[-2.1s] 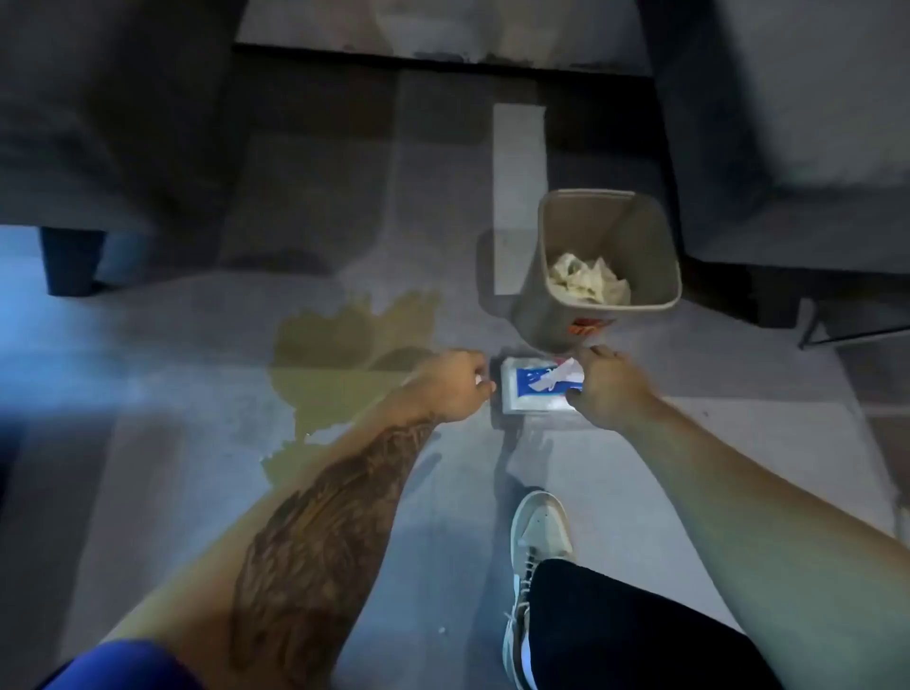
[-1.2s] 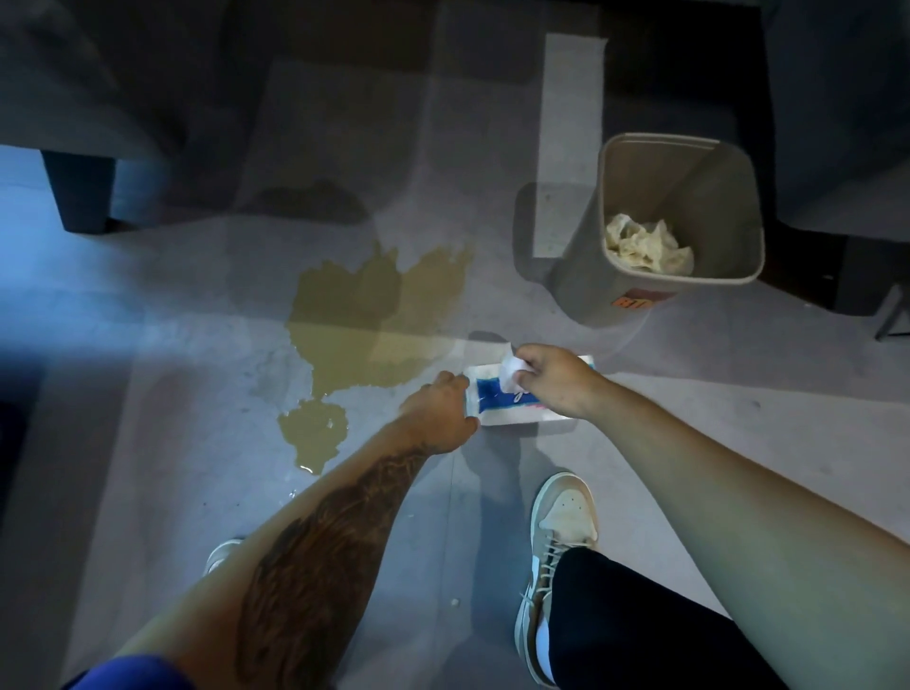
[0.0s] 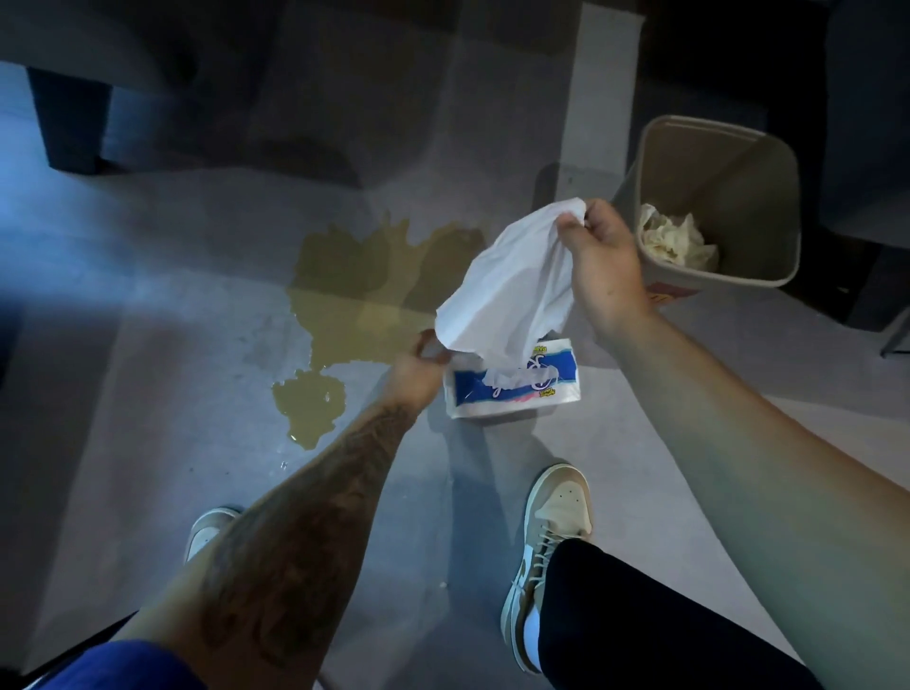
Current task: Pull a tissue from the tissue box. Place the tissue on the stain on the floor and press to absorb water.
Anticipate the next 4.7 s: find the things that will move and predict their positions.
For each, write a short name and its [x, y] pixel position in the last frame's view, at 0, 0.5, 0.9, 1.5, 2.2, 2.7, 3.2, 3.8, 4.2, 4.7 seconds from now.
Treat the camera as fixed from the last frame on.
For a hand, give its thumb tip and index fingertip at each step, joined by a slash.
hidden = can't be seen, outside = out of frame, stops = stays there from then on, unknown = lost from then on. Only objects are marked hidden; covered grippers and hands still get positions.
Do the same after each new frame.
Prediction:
blue and white tissue pack: [512, 381] [512, 381] [507, 371] [499, 376] [533, 342] stops
white paper tissues: [512, 285] [420, 340] [467, 447] [468, 427] [498, 412] [544, 405] [522, 410] [311, 339] [260, 425] [265, 469]
left hand: [452, 347]/[448, 339] [392, 318]/[385, 334] [450, 393]/[458, 370] [459, 411]/[465, 365] [505, 401]/[513, 371] [527, 369]/[523, 362] [504, 370]/[500, 377] [254, 331]/[299, 320] [154, 382]/[229, 376] [220, 452]/[241, 453]
right hand: [563, 220]/[563, 231] [488, 340]/[502, 328] [523, 378]/[518, 391] [543, 332]/[543, 343] [622, 258]/[608, 265] [598, 279]/[589, 296] [621, 193]/[605, 198] [374, 261]/[360, 268] [321, 362]/[314, 371] [303, 463]/[313, 452]

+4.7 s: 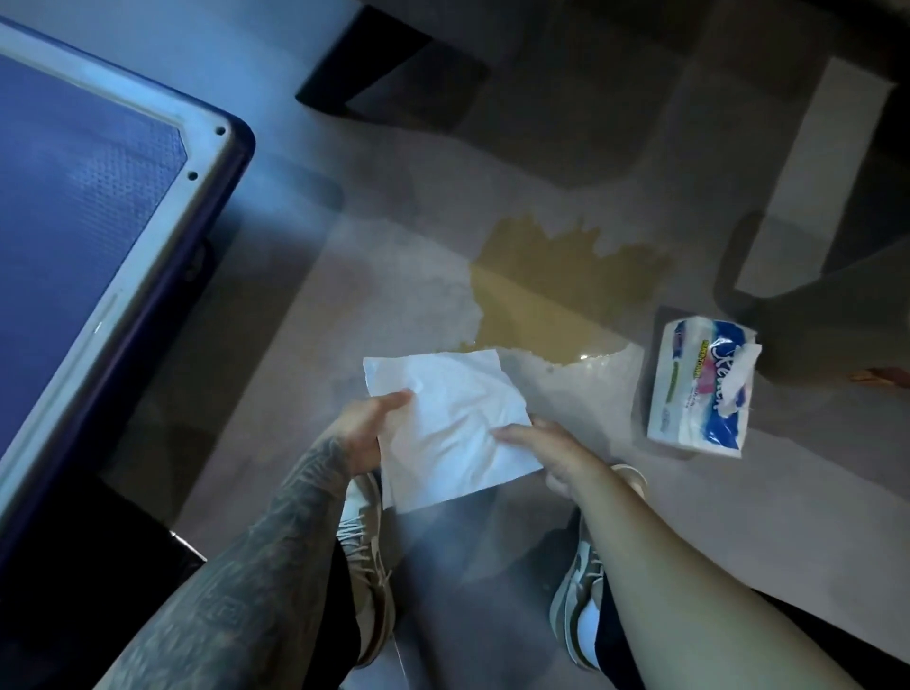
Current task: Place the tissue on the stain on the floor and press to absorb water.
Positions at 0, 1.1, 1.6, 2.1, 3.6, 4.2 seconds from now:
white paper tissues: [445, 427] [465, 352] [465, 349] [466, 344] [488, 350] [493, 363]
left hand: [416, 399]/[419, 405] [450, 377]/[439, 321] [462, 400]/[455, 334] [461, 400]/[460, 355] [460, 376]/[466, 332] [453, 377]/[475, 343]
right hand: [490, 434]/[491, 426] [492, 373]/[505, 334] [473, 388]/[479, 340] [474, 400]/[466, 362] [495, 392]/[513, 362] [505, 409]/[505, 374]

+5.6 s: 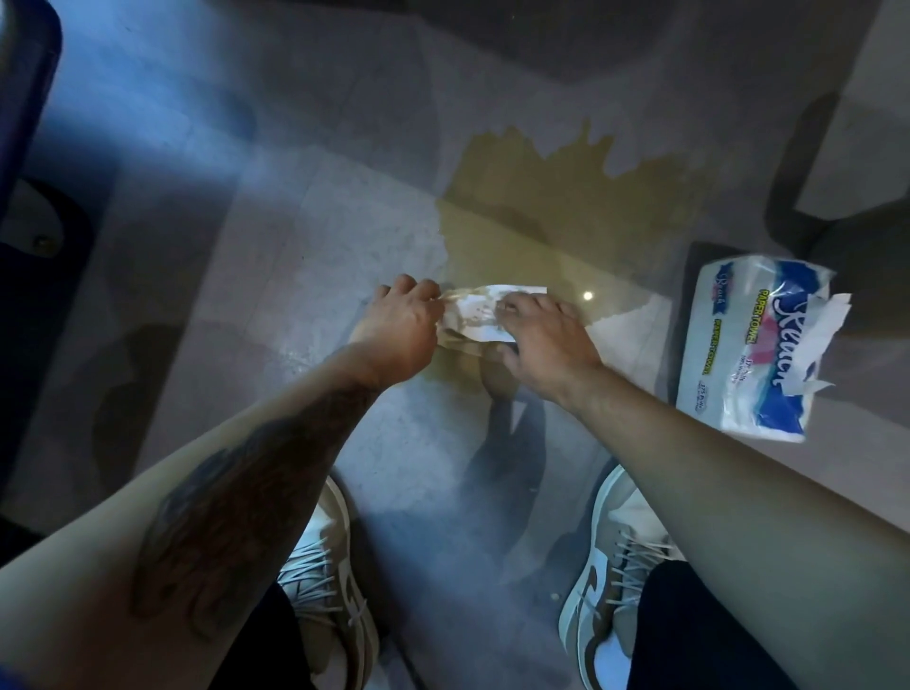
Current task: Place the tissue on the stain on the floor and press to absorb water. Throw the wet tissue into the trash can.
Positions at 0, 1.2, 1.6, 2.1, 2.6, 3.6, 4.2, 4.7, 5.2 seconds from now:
white paper tissues: [481, 313] [458, 369] [461, 371] [466, 385] [459, 370] [540, 257] outside outside outside
white paper tissues: hidden hidden hidden hidden hidden hidden [838, 347] [838, 347] [819, 333]
left hand: [426, 329]/[436, 314] [414, 412]/[414, 397] [411, 403]/[413, 392] [444, 418]/[438, 416] [442, 418]/[457, 397] [522, 268]/[527, 253] outside outside [777, 321]/[769, 316]
right hand: [501, 348]/[500, 317] [503, 409]/[500, 389] [514, 394]/[503, 369] [503, 411]/[503, 386] [456, 402]/[468, 365] [565, 267]/[555, 244] outside outside [785, 349]/[830, 324]

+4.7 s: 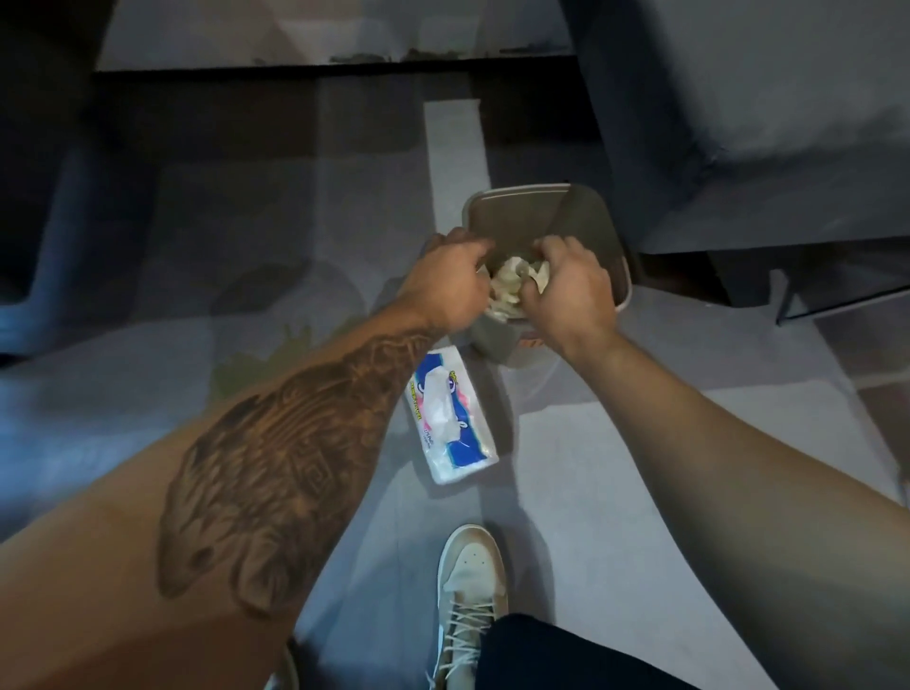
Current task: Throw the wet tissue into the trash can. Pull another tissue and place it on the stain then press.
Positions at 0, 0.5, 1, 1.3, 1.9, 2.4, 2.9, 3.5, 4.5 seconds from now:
white paper tissues: [441, 403] [434, 397] [413, 399] [418, 388] [348, 374] [356, 417] [343, 427] [231, 445] [219, 541]
left hand: [480, 277]/[492, 249] [392, 409]/[398, 404] [409, 395]/[418, 400] [404, 380]/[413, 384] [304, 348]/[319, 350] [308, 402]/[324, 406] [306, 415]/[323, 413] [213, 423]/[239, 415] [172, 556]/[179, 556]
right hand: [529, 285]/[534, 254] [415, 419]/[445, 386] [404, 444]/[417, 410] [431, 435]/[467, 390] [428, 442]/[461, 405] [451, 374]/[452, 392] [445, 346]/[441, 366] [250, 410]/[233, 429] [266, 524]/[266, 519]

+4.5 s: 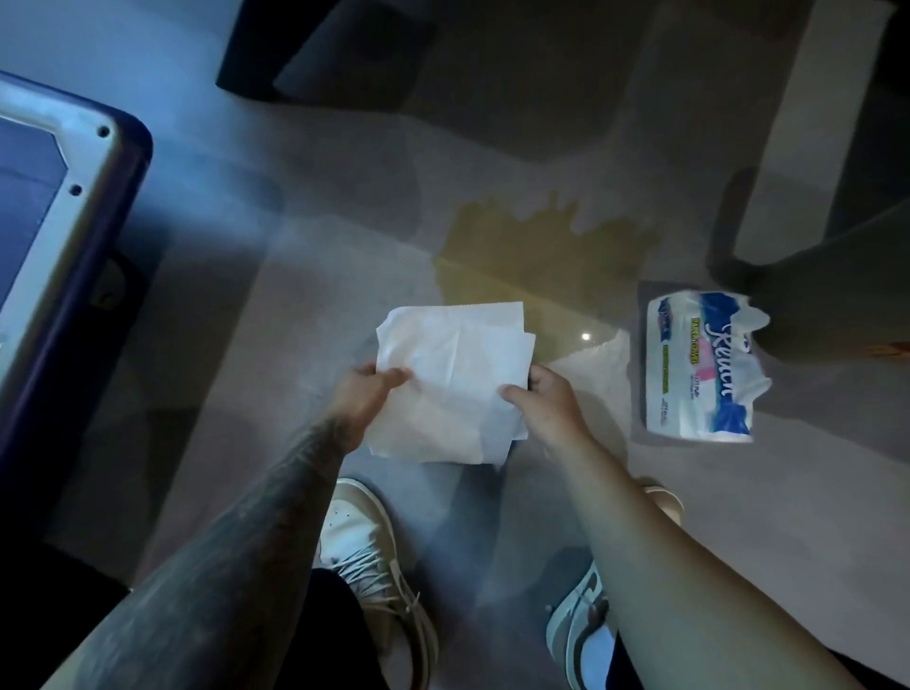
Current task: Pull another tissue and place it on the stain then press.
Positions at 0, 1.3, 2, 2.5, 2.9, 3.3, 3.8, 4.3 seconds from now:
white paper tissues: [451, 383] [471, 335] [472, 336] [468, 337] stops
left hand: [407, 374]/[404, 375] [451, 376]/[447, 319] [461, 364]/[455, 318] [453, 350]/[438, 302] [450, 346]/[429, 298] [452, 375]/[442, 328] [380, 380]/[332, 341] [393, 392]/[336, 341]
right hand: [503, 391]/[501, 386] [472, 369]/[476, 327] [467, 359]/[471, 317] [464, 349]/[470, 307] [468, 358]/[465, 317] [483, 375]/[476, 339] [451, 386]/[462, 331] [485, 366]/[476, 339]

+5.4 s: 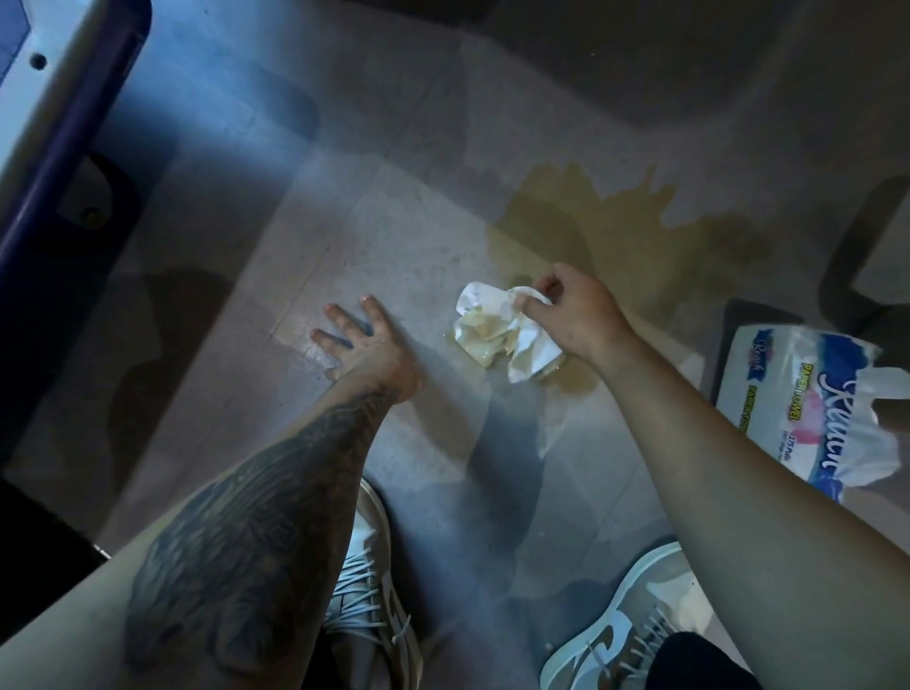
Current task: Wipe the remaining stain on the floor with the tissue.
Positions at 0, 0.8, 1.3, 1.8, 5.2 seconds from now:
white paper tissues: [505, 330] [499, 316] [456, 293] [517, 342] [590, 335]
right hand: [519, 301]/[538, 298] [506, 290]/[511, 277] [455, 324]/[439, 312] [528, 381]/[514, 378] [594, 319]/[598, 311]

